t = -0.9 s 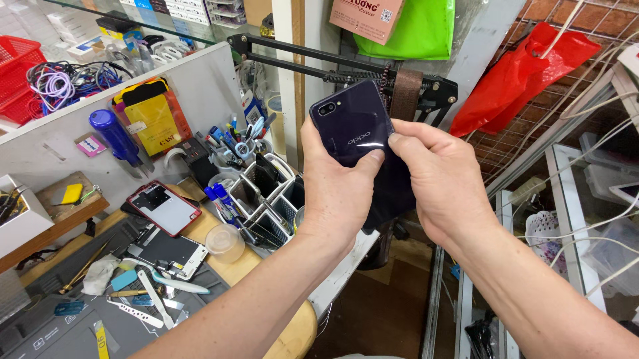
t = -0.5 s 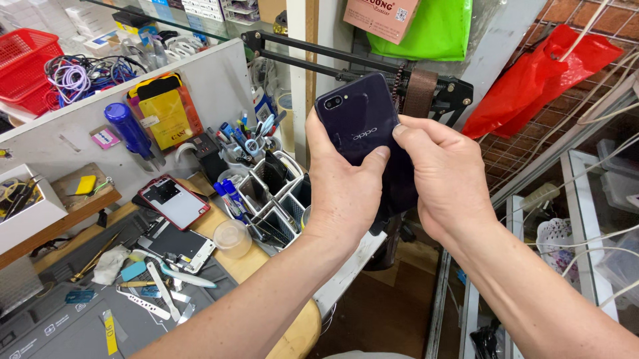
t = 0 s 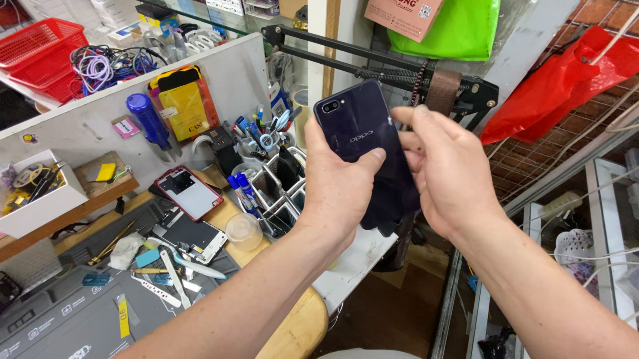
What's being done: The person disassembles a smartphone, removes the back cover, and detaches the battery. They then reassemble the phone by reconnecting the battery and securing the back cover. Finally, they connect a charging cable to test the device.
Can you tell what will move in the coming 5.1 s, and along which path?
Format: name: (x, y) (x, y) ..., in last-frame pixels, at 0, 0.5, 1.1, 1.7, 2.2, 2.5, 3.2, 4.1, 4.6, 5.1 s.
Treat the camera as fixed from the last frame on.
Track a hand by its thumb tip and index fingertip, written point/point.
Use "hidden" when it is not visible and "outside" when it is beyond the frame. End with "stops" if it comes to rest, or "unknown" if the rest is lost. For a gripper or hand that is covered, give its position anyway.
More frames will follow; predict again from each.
dark purple OPPO smartphone: (367, 153) (372, 170) (379, 146) (367, 145) (368, 138) (378, 129) (373, 130) (375, 137) (367, 137) (366, 145)
left hand: (382, 153)/(346, 111) (383, 168)/(353, 123) (361, 143)/(370, 115) (337, 122)/(355, 123) (343, 118)/(353, 119) (342, 121)/(365, 108) (344, 124)/(363, 111) (345, 128)/(359, 123) (337, 117)/(349, 119) (331, 110)/(350, 119)
right hand: (418, 110)/(392, 115) (411, 112)/(412, 123) (405, 143)/(387, 134) (386, 149)/(375, 130) (386, 142)/(375, 126) (394, 131)/(379, 116) (390, 134)/(378, 116) (391, 139)/(380, 125) (383, 146)/(376, 115) (383, 152)/(376, 122)

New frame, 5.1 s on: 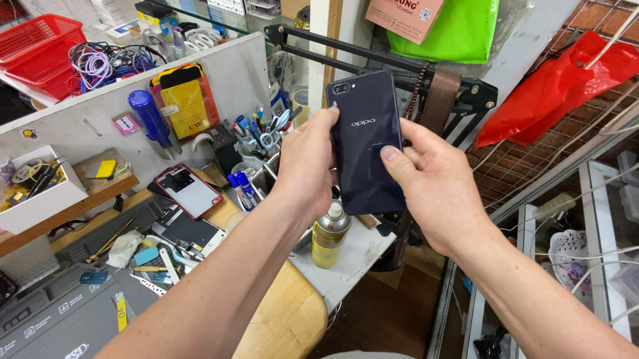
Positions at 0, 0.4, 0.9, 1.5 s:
dark purple OPPO smartphone: (367, 144) (445, 125) (484, 140) (416, 163)
left hand: (333, 108)/(351, 118) (373, 148)/(378, 153) (425, 201)/(436, 186) (390, 137)/(390, 147)
right hand: (384, 150)/(378, 121) (464, 132)/(457, 106) (506, 149)/(496, 124) (436, 140)/(411, 146)

